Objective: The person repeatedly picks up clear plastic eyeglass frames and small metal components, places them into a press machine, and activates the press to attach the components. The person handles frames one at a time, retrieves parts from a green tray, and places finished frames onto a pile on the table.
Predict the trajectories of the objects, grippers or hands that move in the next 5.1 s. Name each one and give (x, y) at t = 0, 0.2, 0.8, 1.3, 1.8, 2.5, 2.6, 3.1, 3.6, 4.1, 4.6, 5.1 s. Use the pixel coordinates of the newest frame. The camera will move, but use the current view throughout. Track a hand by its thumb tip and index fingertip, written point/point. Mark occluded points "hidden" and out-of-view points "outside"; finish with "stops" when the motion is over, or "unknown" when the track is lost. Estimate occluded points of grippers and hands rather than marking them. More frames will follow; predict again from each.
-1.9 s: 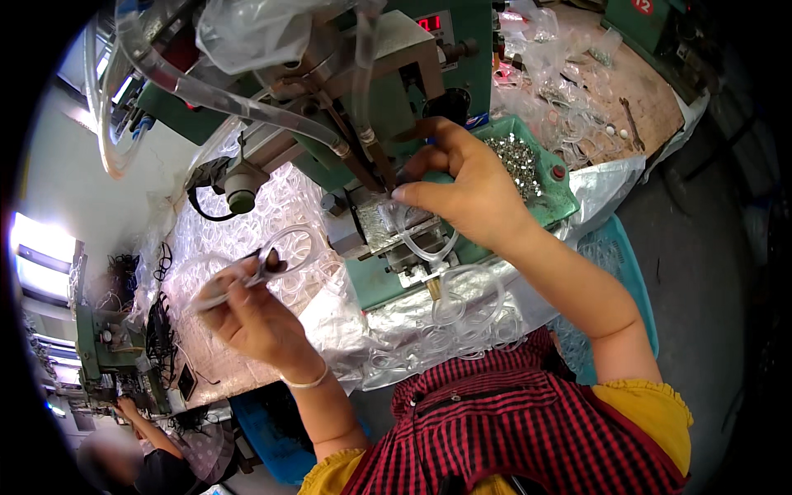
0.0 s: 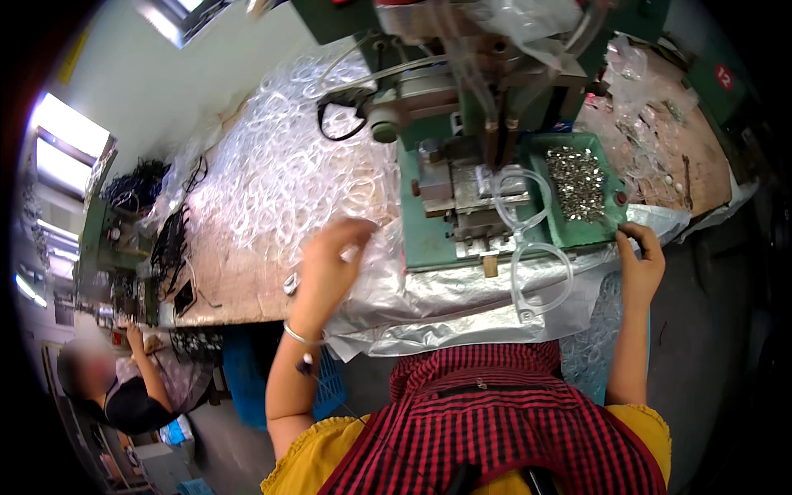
clear plastic eyeglass frame: hidden hidden (336, 136) (521, 238) (523, 237) (523, 237) (523, 237) (523, 237) hidden hidden hidden hidden
clear plastic eyeglass frame: hidden hidden hidden hidden hidden (320, 202) (302, 193) (368, 215) (491, 267) (517, 237) (524, 240) (524, 240)
left hand: (365, 243)/(375, 232) (353, 199)/(368, 189) (321, 163)/(334, 129) (502, 212)/(530, 243) (391, 267)/(400, 266) (331, 207)/(330, 188) (302, 191)/(307, 176) (345, 212)/(364, 207) (434, 211)/(470, 216) (502, 216)/(527, 246) (322, 183)/(329, 177) (262, 176)/(260, 180)
right hand: (620, 231)/(622, 223) (557, 192)/(556, 172) (500, 165)/(505, 121) (576, 184)/(581, 174) (577, 178)/(577, 169) (592, 205)/(597, 197) (604, 220)/(608, 211) (511, 169)/(517, 133) (532, 181)/(534, 148) (552, 179)/(556, 165) (582, 165)/(582, 156) (627, 224)/(628, 214)

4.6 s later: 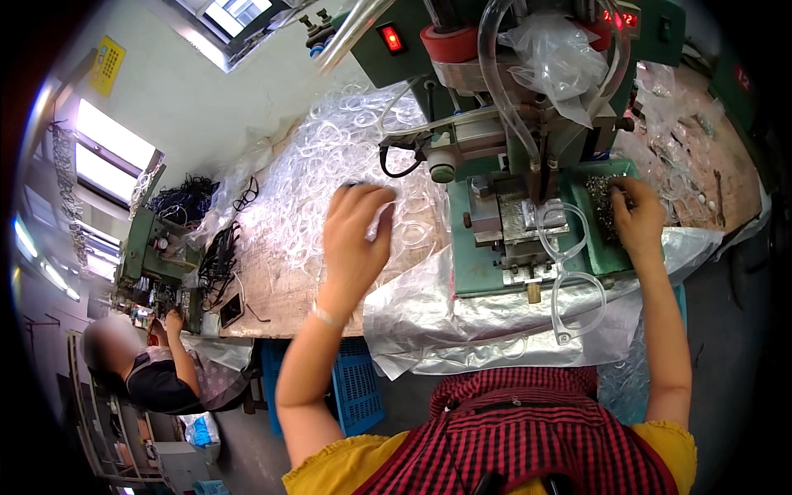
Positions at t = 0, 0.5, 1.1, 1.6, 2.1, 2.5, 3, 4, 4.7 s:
clear plastic eyeglass frame: hidden (309, 201) (356, 215) (546, 268) (569, 265) (570, 264) (570, 264) hidden hidden
clear plastic eyeglass frame: hidden hidden hidden hidden hidden hidden hidden (442, 190) (565, 267)
left hand: (381, 213)/(387, 207) (320, 201)/(317, 205) (358, 220)/(362, 214) (544, 275)/(533, 273) (559, 290)/(554, 286) (356, 225)/(352, 220) (292, 255)/(292, 259) (422, 198)/(417, 189) (553, 304)/(549, 291)
right hand: (620, 193)/(620, 184) (661, 250)/(663, 239) (552, 200)/(557, 162) (597, 197)/(603, 158) (624, 228)/(631, 217) (614, 203)/(614, 196) (664, 245)/(667, 236) (553, 222)/(558, 165) (620, 218)/(626, 206)

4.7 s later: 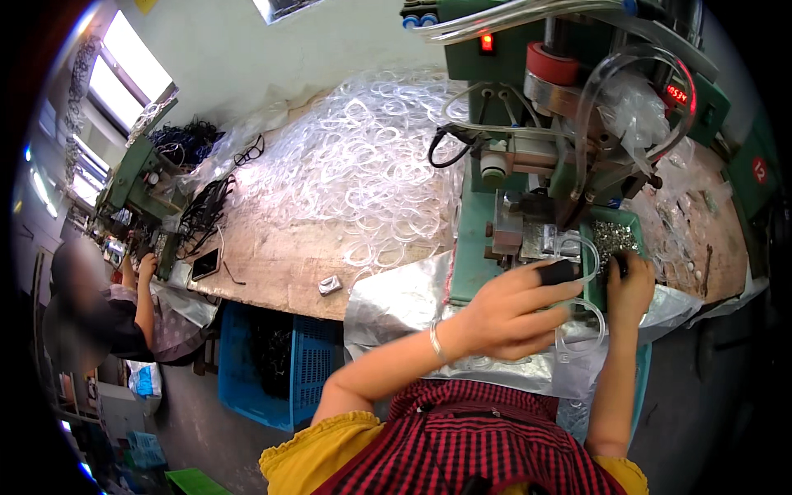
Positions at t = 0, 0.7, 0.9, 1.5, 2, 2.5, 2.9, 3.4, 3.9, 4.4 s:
clear plastic eyeglass frame: hidden hidden (351, 188) (413, 221) (458, 252) (496, 149) (499, 145) (478, 267) (483, 161) (514, 302)
left hand: (551, 329)/(553, 315) (396, 208)/(400, 202) (362, 199)/(358, 191) (397, 217)/(386, 208) (430, 251)/(428, 236) (462, 160)/(454, 127) (474, 158)/(452, 129) (451, 267)/(448, 247) (458, 168)/(435, 141) (510, 300)/(498, 305)
right hand: (617, 265)/(625, 256) (628, 280)/(630, 274) (644, 312)/(647, 306) (577, 223)/(584, 189) (628, 233)/(626, 217) (560, 234)/(580, 200) (609, 248)/(614, 238) (609, 230)/(607, 222) (554, 231)/(589, 184) (575, 236)/(585, 199)

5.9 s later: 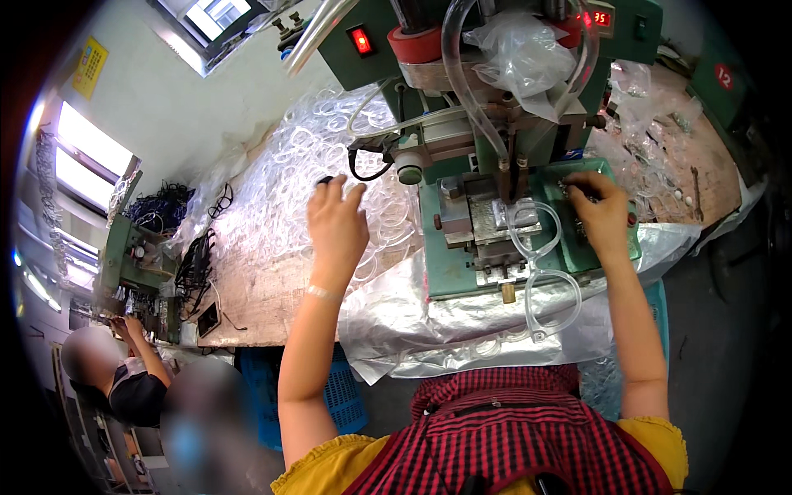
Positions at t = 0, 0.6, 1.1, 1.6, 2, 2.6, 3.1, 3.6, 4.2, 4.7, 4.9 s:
clear plastic eyeglass frame: hidden (376, 207) (351, 230) (546, 269) (544, 264) (542, 266) (542, 266) (542, 266) hidden hidden hidden
clear plastic eyeglass frame: hidden hidden hidden hidden hidden hidden hidden (391, 234) (501, 275) (546, 268) (550, 267)
left hand: (358, 209)/(361, 191) (375, 193)/(381, 202) (352, 223)/(361, 197) (528, 257)/(549, 280) (535, 252)/(555, 270) (379, 200)/(375, 194) (356, 180)/(363, 186) (361, 266)/(360, 216) (474, 275)/(474, 268) (538, 282)/(537, 281) (527, 298)/(537, 284)
right hand: (578, 193)/(577, 183) (575, 215)/(576, 191) (526, 200)/(533, 153) (596, 217)/(604, 209) (585, 211)/(587, 202) (586, 207)/(586, 196) (630, 247)/(633, 238) (528, 205)/(539, 159) (588, 253)/(594, 216) (589, 211)/(594, 205) (581, 198)/(582, 188)

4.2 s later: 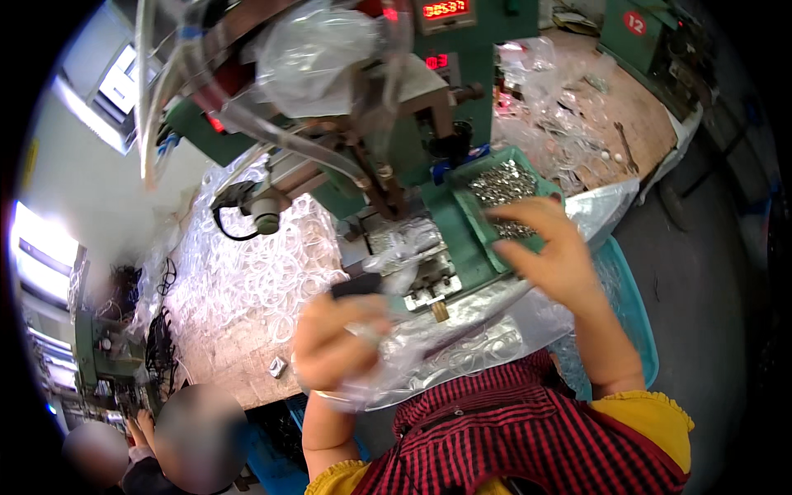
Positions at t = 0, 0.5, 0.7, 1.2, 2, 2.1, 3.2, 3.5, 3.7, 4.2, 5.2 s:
clear plastic eyeglass frame: (390, 316) (450, 287) (457, 283) (446, 284) (446, 284) (446, 284) hidden hidden hidden hidden hidden
clear plastic eyeglass frame: hidden hidden hidden hidden (299, 279) (302, 283) (460, 280) (458, 280) (458, 280) (458, 280) hidden
left hand: (373, 317)/(369, 312) (454, 297)/(448, 299) (449, 314)/(452, 301) (316, 336)/(314, 323) (296, 282)/(300, 283) (298, 289)/(304, 289) (448, 299)/(445, 302) (281, 298)/(278, 285) (267, 270)/(271, 259) (245, 261)/(248, 268) (458, 378)/(470, 368)
right hand: (504, 251)/(501, 212) (503, 203)/(507, 195) (492, 192)/(490, 182) (476, 190)/(473, 177) (423, 214)/(423, 185) (424, 217)/(424, 182) (532, 220)/(539, 201) (518, 205)/(520, 199) (504, 191)/(504, 185) (506, 189)/(503, 179) (464, 205)/(457, 191)

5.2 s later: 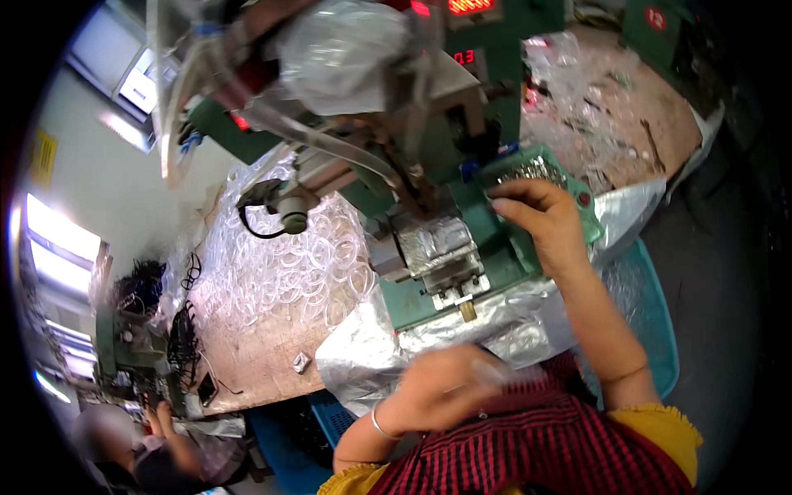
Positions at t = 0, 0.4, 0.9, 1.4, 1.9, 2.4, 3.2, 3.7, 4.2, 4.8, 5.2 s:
clear plastic eyeglass frame: (495, 374) (266, 255) (477, 294) (465, 296) (465, 307) (465, 307) (465, 307) hidden hidden hidden hidden
clear plastic eyeglass frame: hidden hidden hidden hidden hidden hidden (297, 219) (499, 274) (480, 285) stops
left hand: (486, 381)/(498, 371) (266, 272)/(248, 252) (466, 305)/(465, 313) (473, 326)/(471, 321) (311, 255)/(309, 246) (322, 258)/(321, 246) (282, 240)/(267, 227) (503, 304)/(493, 295) (348, 249)/(346, 236) (306, 272)/(297, 257) (293, 273)/(285, 249)
right hand: (498, 203)/(490, 189) (442, 225)/(451, 165) (507, 183)/(502, 141) (544, 210)/(547, 196) (540, 179)/(539, 175) (577, 210)/(575, 201) (450, 230)/(451, 173) (584, 188)/(583, 166) (555, 180)/(556, 167) (538, 189)/(534, 179) (486, 210)/(485, 184)

